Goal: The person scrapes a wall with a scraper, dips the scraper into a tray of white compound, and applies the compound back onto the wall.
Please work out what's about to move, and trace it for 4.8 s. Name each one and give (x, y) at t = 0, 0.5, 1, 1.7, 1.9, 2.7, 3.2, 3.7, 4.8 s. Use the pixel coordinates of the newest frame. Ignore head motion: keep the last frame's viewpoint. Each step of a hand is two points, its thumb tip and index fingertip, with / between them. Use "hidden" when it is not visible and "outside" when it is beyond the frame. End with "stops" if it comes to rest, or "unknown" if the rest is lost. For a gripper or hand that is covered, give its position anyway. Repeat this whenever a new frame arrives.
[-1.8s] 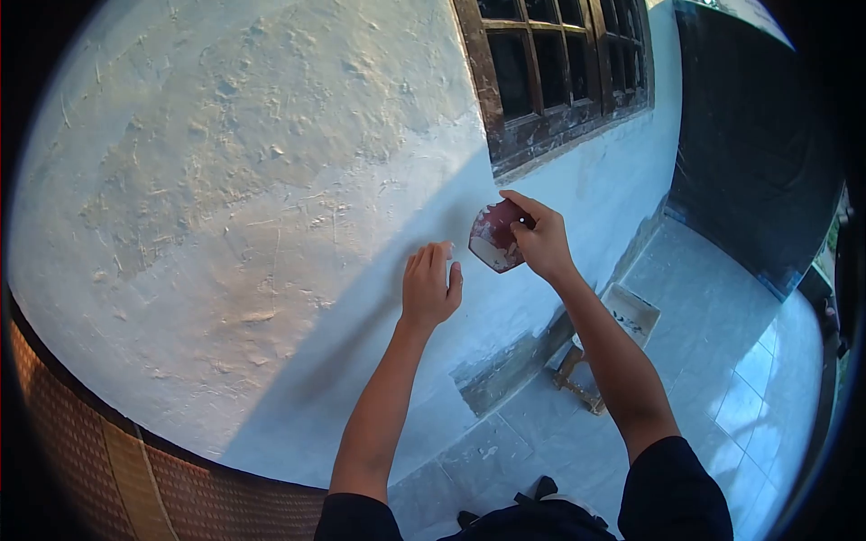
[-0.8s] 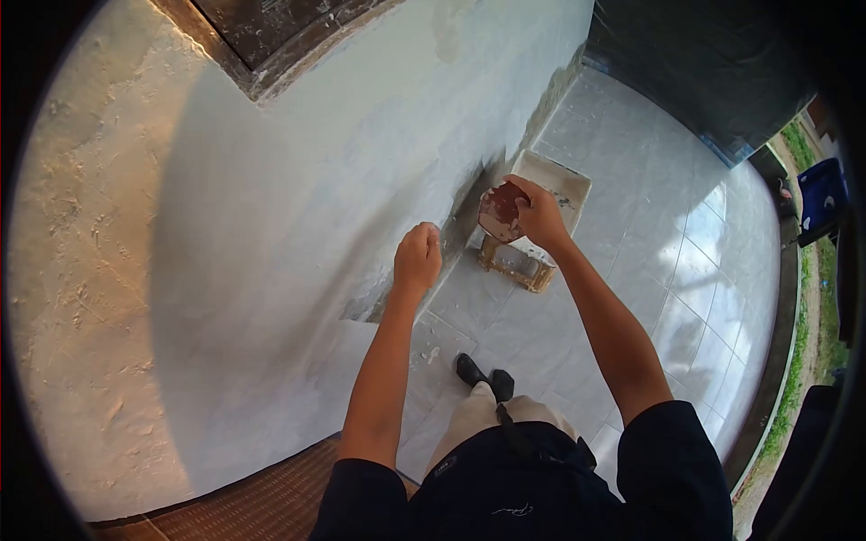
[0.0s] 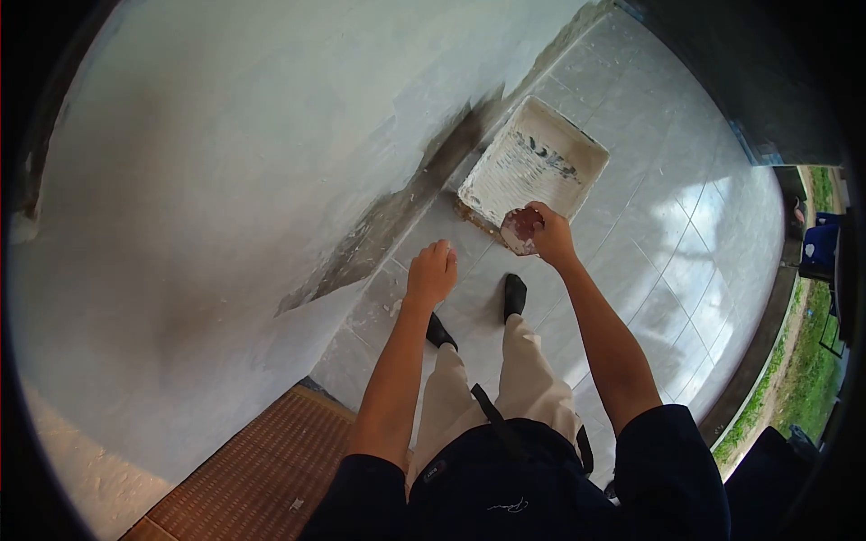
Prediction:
red plastic scraper: (522, 230) (499, 230) (503, 226) (527, 209) (517, 221) (568, 170) (568, 146) (569, 137) (568, 149)
left hand: (453, 253)/(447, 247) (472, 245)/(466, 242) unknown
right hand: (536, 225)/(528, 206) (511, 226)/(501, 211) (517, 221)/(509, 205) (542, 203)/(536, 188) (529, 212)/(519, 197) (578, 171)/(574, 160) (579, 150)/(574, 138) (579, 141)/(572, 131) (577, 146)/(573, 140)

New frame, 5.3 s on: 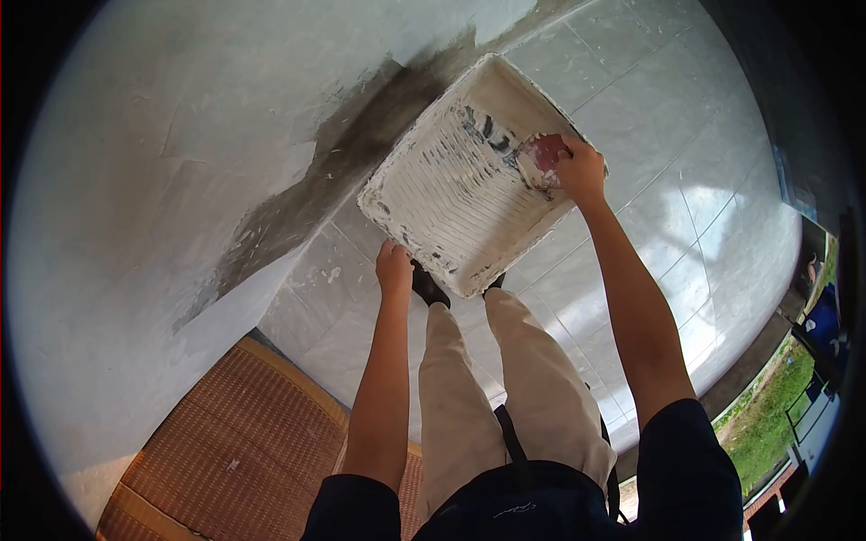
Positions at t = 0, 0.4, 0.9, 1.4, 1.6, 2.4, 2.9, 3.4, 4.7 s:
red plastic scraper: (543, 158) (531, 170) (500, 176) (403, 210) (340, 246) (153, 415) (86, 467) hidden hidden
left hand: (400, 245)/(403, 240) (409, 252)/(401, 238) (403, 258)/(398, 242) (341, 285)/(340, 271) (299, 304)/(298, 289) (164, 414)/(151, 408) (122, 462)/(109, 464) (118, 496)/(107, 500) unknown
right hand: (562, 153)/(561, 135) (549, 160)/(549, 145) (518, 166)/(515, 151) (417, 197)/(408, 182) (351, 236)/(341, 221) (151, 416)/(142, 403) (84, 468)/(77, 460) unknown

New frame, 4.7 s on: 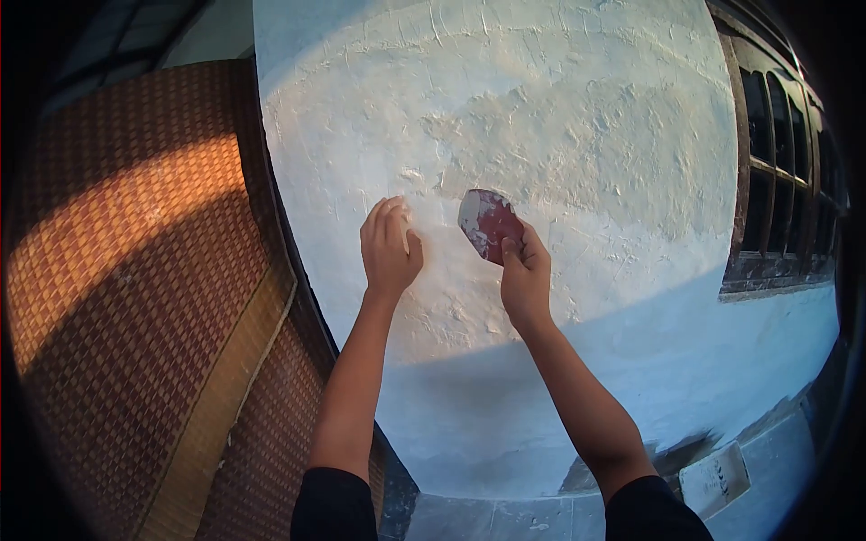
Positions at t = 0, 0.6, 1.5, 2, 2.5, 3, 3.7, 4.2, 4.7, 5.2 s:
red plastic scraper: (490, 225) (403, 191) (395, 217) (419, 161) (430, 163) (460, 146) (457, 143) (425, 161) (456, 116) (421, 146)
left hand: (409, 230)/(401, 204) (369, 183)/(355, 165) (347, 184)/(327, 170) (374, 163)/(360, 147) (379, 165)/(363, 149) (383, 164)/(368, 145) (384, 164)/(370, 148) (387, 163)/(371, 147) (385, 163)/(369, 147) (377, 165)/(363, 148)
right hand: (506, 239)/(502, 215) (405, 226)/(392, 193) (395, 243)/(394, 209) (440, 156)/(422, 117) (453, 160)/(439, 119) (484, 142)/(472, 103) (477, 134)/(461, 101) (444, 148)/(412, 121) (475, 107)/(455, 72) (433, 135)/(422, 104)

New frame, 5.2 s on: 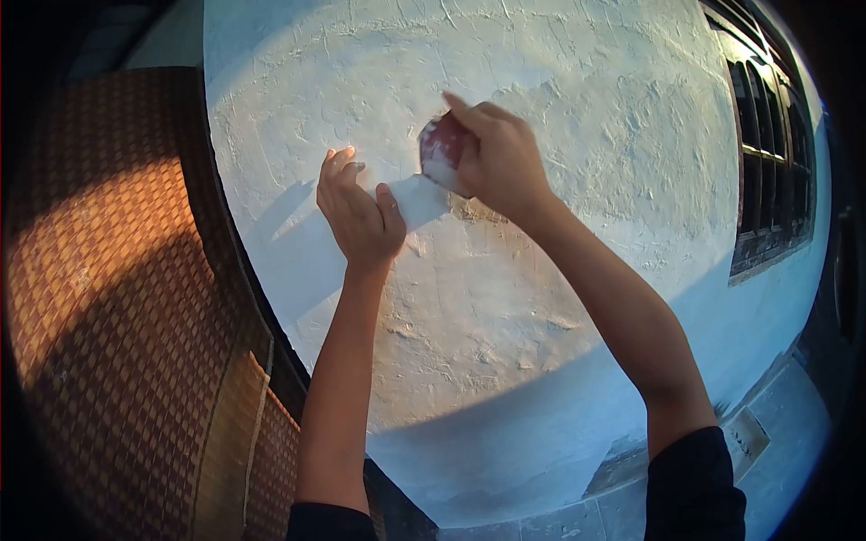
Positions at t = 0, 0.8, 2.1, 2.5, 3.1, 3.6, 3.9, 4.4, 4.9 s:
red plastic scraper: (448, 153) (461, 157) (479, 161) (525, 134) (492, 167) (541, 159) (523, 175) (541, 174) (539, 156)
right hand: (463, 138)/(448, 97) (491, 137)/(450, 98) (509, 142)/(476, 105) (539, 134)/(516, 90) (525, 159)/(503, 113) (563, 162)/(575, 118) (550, 178)/(557, 130) (564, 178)/(575, 132) (565, 153)/(564, 107)

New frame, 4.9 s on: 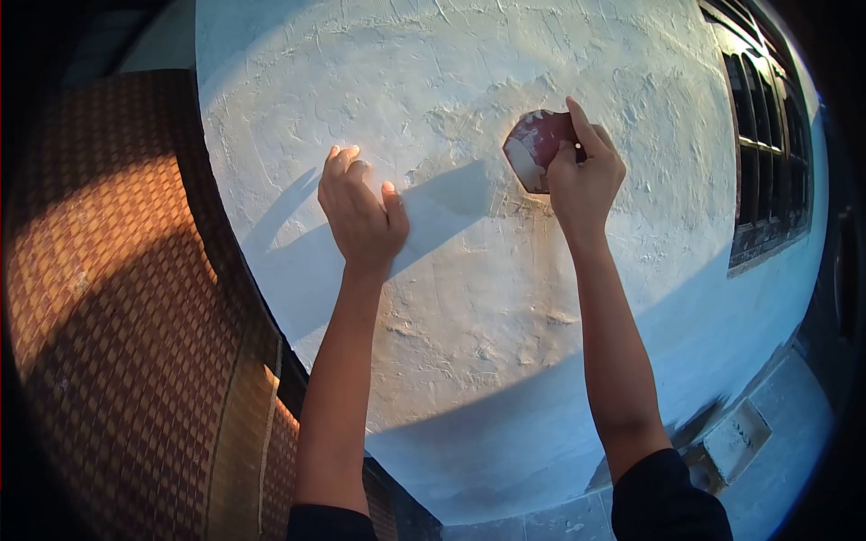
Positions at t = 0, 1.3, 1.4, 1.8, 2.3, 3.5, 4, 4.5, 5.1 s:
red plastic scraper: (540, 150) (495, 146) (530, 117) (471, 172) (526, 158) (727, 318) (763, 375) (767, 414) (766, 421)
left hand: (390, 179)/(365, 156) (387, 183)/(369, 162) (387, 181)/(369, 162) (389, 182)/(371, 162) (397, 183)/(384, 161) (691, 350)/(694, 341) (740, 390)/(743, 381) (744, 421)/(748, 410) (748, 430)/(748, 423)
right hand: (565, 147)/(563, 102) (518, 137)/(485, 103) (559, 111)/(541, 68) (499, 161)/(466, 126) (560, 155)/(546, 108) (739, 318)/(747, 301) (772, 377)/(776, 371) (774, 417)/(775, 412) (772, 422)/(773, 420)

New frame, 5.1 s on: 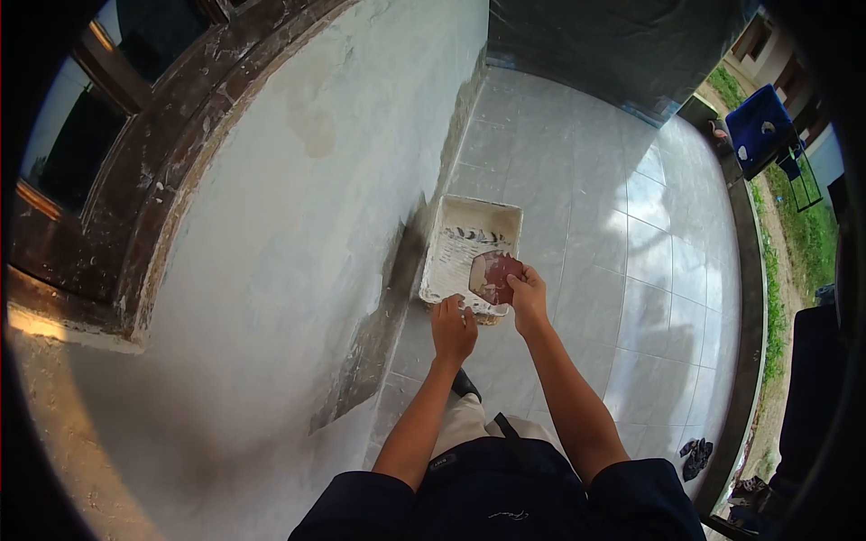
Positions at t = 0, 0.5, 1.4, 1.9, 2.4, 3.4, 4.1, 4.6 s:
red plastic scraper: (494, 277) (483, 251) (494, 209) (493, 216) (496, 218) (497, 218) (494, 219) (489, 227)
left hand: (468, 309)/(461, 297) (463, 287)/(452, 274) (474, 275)/(458, 268) (460, 291)/(432, 305) stops
right hand: (509, 274)/(507, 264) (492, 246)/(487, 238) (501, 206)/(492, 198) (498, 217)/(491, 210) (502, 219)/(496, 210) (506, 217)/(498, 207) (504, 219)/(495, 209) (499, 231)/(488, 221)

